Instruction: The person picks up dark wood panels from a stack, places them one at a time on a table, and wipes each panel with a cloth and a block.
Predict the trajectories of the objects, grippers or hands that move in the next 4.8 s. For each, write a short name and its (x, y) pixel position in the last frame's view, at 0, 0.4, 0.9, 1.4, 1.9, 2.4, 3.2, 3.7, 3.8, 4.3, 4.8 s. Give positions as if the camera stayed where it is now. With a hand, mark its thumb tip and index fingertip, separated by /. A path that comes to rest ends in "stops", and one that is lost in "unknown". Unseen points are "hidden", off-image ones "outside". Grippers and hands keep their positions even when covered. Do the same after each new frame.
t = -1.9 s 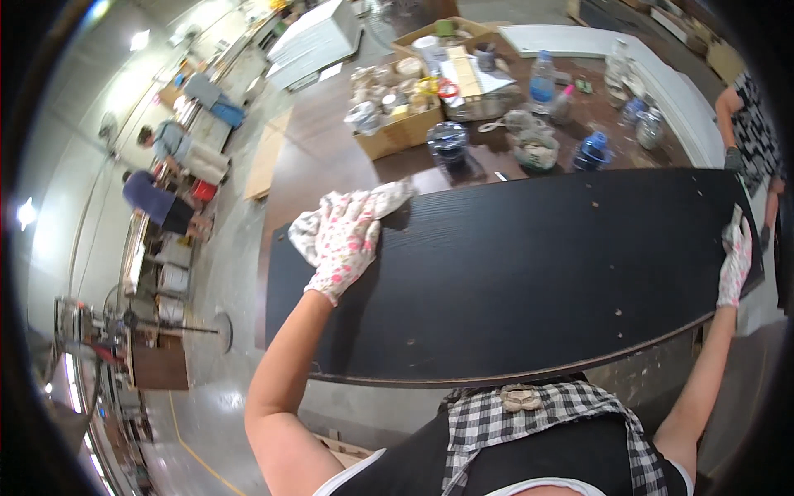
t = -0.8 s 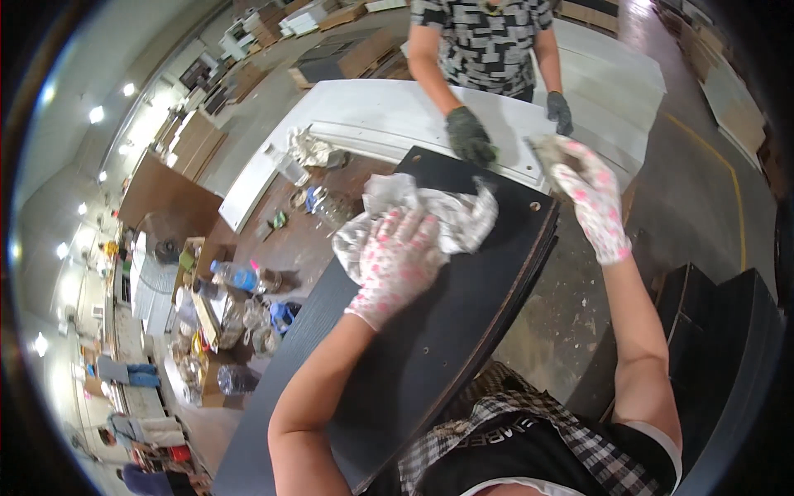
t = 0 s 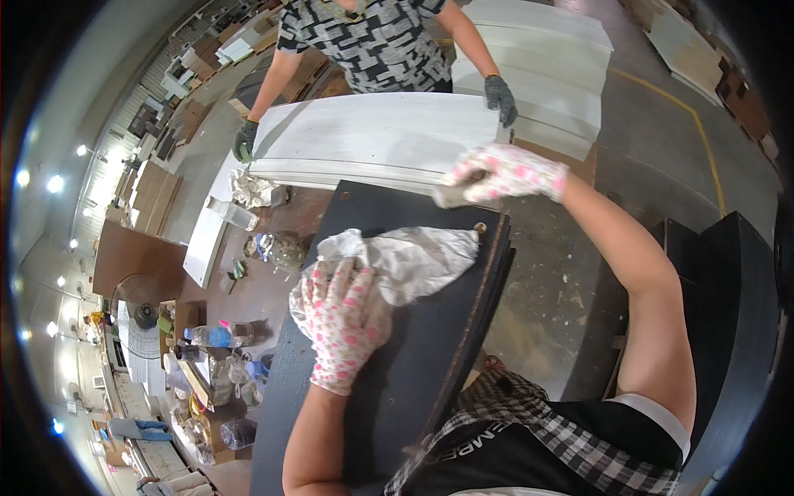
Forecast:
crumpled white cloth: (385, 267) (392, 191) (447, 404) (428, 465) outside outside outside outside outside outside outside
small grey sanding block: (457, 192) (597, 243) (520, 209) (509, 244) (445, 400) outside outside outside outside outside (461, 395)
left hand: (375, 303)/(371, 271) (422, 204)/(413, 182) (446, 441)/(468, 417) (430, 482)/(435, 466) outside outside outside outside outside outside outside
right hand: (474, 197)/(455, 180) (606, 257)/(600, 233) (523, 227)/(522, 198) (504, 272)/(505, 249) (451, 409)/(446, 395) outside outside outside outside outside (468, 402)/(464, 389)

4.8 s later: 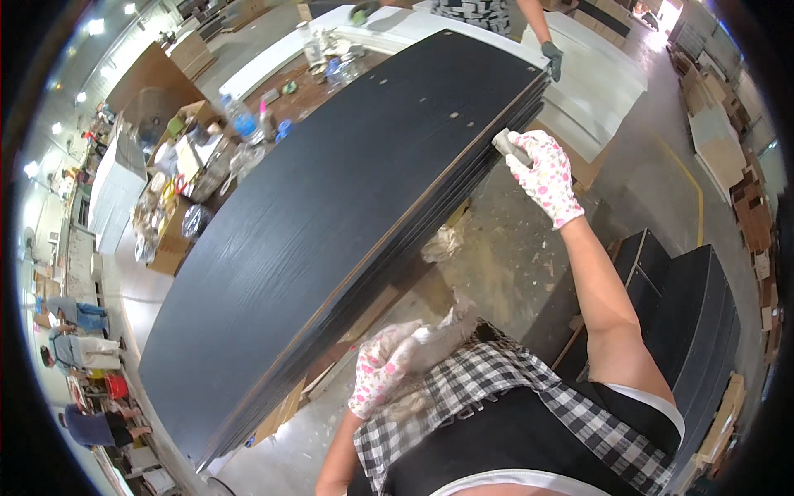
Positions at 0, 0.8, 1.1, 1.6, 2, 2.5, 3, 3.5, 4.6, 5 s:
crumpled white cloth: (424, 343) (432, 177) (508, 118) (495, 125) (300, 356) (285, 373) (381, 260) (475, 154) (334, 321) (272, 380)
small grey sanding block: (510, 146) (571, 84) (588, 131) (574, 111) (430, 178) (365, 256) (506, 106) (558, 61) (436, 170) (343, 256)
left hand: (411, 347)/(417, 330) (410, 210)/(410, 172) (504, 131)/(505, 107) (503, 158)/(502, 123) (310, 380)/(287, 365) (283, 399)/(266, 385) (394, 301)/(383, 265) (486, 197)/(486, 154) (337, 358)/(323, 336) (283, 412)/(261, 398)
right hand: (513, 158)/(515, 138) (572, 94)/(575, 84) (591, 140)/(596, 128) (576, 122)/(578, 104) (455, 184)/(434, 170) (390, 250)/(370, 248) (519, 106)/(505, 100) (571, 69)/(562, 62) (461, 168)/(446, 165) (366, 252)/(348, 257)

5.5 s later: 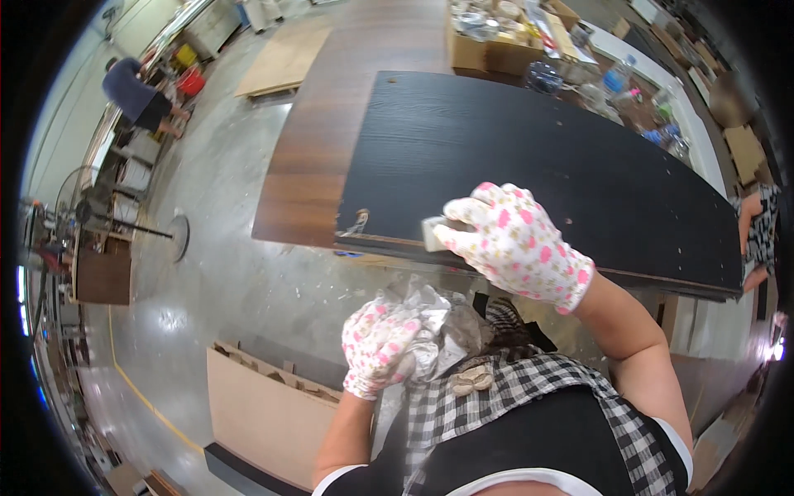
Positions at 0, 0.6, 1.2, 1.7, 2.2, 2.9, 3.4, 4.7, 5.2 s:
crumpled white cloth: (424, 329) (465, 261) (519, 259) (547, 269) (713, 288) (633, 276) (631, 286) (630, 52) (608, 109)
small grey sanding block: (439, 233) (478, 192) (658, 256) (703, 288) (735, 340) (719, 198) (658, 149) (769, 331) (724, 267)
long dark wood panel: (546, 180) (546, 180) (546, 180) (546, 180) (546, 180) (546, 180) (546, 180) (618, 136) (617, 196)
left hand: (414, 349)/(419, 325) (440, 290)/(445, 254) (506, 296)/(533, 263) (527, 288)/(540, 263) (710, 295)/(721, 287) (619, 310)/(640, 281) (622, 323)/(642, 298) (642, 37)/(630, 30) (617, 104)/(612, 100)
right hand: (466, 248)/(449, 235) (494, 217)/(495, 185) (653, 276)/(673, 259) (694, 300)/(711, 289) (731, 350)/(740, 347) (721, 210)/(717, 184) (662, 157)/(655, 137) (766, 338)/(770, 328) (719, 280)/(730, 270)

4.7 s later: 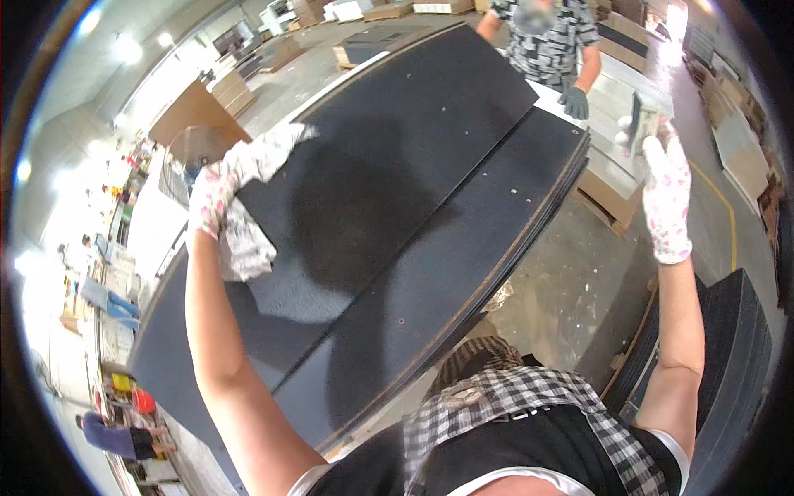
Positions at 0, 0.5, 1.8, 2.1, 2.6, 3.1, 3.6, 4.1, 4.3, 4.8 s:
crumpled white cloth: (246, 192) (289, 247) (200, 390) (177, 448) (282, 445) (286, 439) (288, 444) (285, 449) (258, 455) (265, 454)
small grey sanding block: (641, 124) (500, 196) (481, 145) (246, 316) (189, 409) (187, 397) (193, 422) (193, 450) (182, 394) (194, 373)
long dark wood panel: (347, 211) (395, 254) (358, 330) (304, 368) stops
left hand: (232, 173)/(229, 175) (287, 236)/(287, 231) (210, 398)/(196, 386) (182, 457)/(175, 449) (303, 466)/(277, 441) (317, 469)/(282, 438) (316, 466)/(283, 437) (307, 468)/(284, 445) (287, 479)/(254, 454) (278, 485)/(254, 460)
right hand: (648, 139)/(641, 114) (509, 215)/(513, 181) (482, 159)/(466, 142) (253, 319)/(236, 298) (188, 405)/(185, 403) (190, 397)/(186, 390) (202, 422)/(195, 420) (202, 449)/(193, 447) (185, 399)/(182, 390) (196, 385)/(199, 376)

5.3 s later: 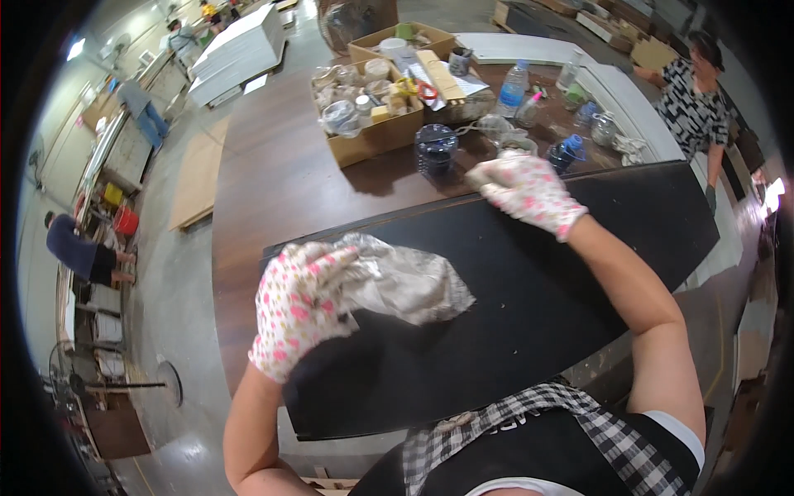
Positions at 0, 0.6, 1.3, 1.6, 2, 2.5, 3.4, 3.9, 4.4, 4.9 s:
crumpled white cloth: (378, 279) (385, 224) (220, 220) (213, 289) (376, 229) (471, 196) (587, 174) (603, 171) stops
small grey sanding block: (480, 179) (471, 184) (364, 215) (282, 237) (543, 169) (614, 163) (673, 154) (675, 156) (683, 155) (656, 151)
left hand: (346, 321)/(352, 256) (364, 231)/(366, 217) (205, 235)/(198, 213) (184, 303)/(185, 288) (366, 217)/(362, 215) (458, 196)/(457, 190) (584, 168)/(581, 166) (600, 169)/(599, 167) stops
right hand: (460, 196)/(455, 185) (491, 193)/(485, 186) (370, 222)/(375, 215) (287, 245)/(295, 233) (536, 177)/(534, 172) (606, 169)/(603, 169) (668, 158)/(664, 160) (678, 158)/(676, 158) (681, 157)/(680, 158) (658, 160)/(652, 153)

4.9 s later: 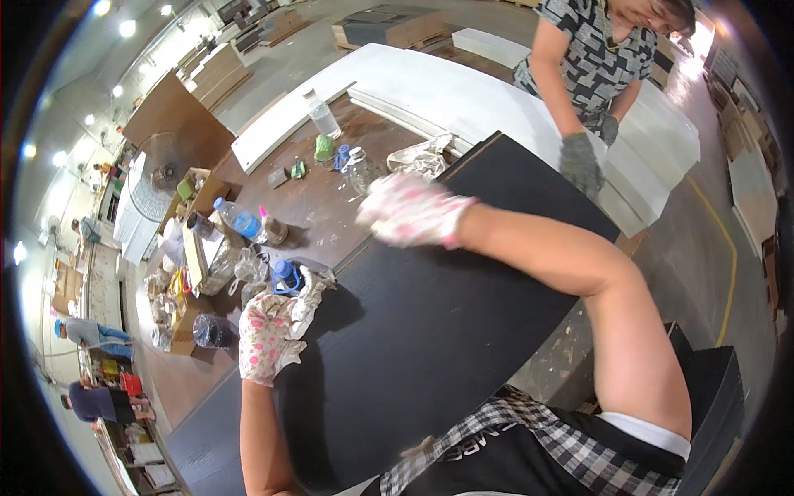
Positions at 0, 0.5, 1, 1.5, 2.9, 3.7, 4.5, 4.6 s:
crumpled white cloth: (298, 308) (470, 150) (416, 201) (290, 325) (221, 476) (246, 356) (475, 147) (475, 144)
small grey sanding block: (368, 213) (571, 211) (531, 155) (499, 138) (164, 435) (295, 389) (585, 183) (568, 161)
left hand: (292, 307)/(293, 302) (482, 165)/(470, 163) (393, 224)/(392, 205) (257, 338)/(255, 336) (209, 474)/(204, 468) (232, 359)/(232, 358) (490, 131)/(480, 133) (492, 123)/(484, 120)
right hand: (370, 233)/(364, 223) (577, 221)/(581, 192) (543, 162)/(540, 143) (502, 147)/(502, 132) (169, 438)/(169, 430) (301, 399)/(299, 368) (589, 190)/(588, 167) (576, 169)/(572, 151)

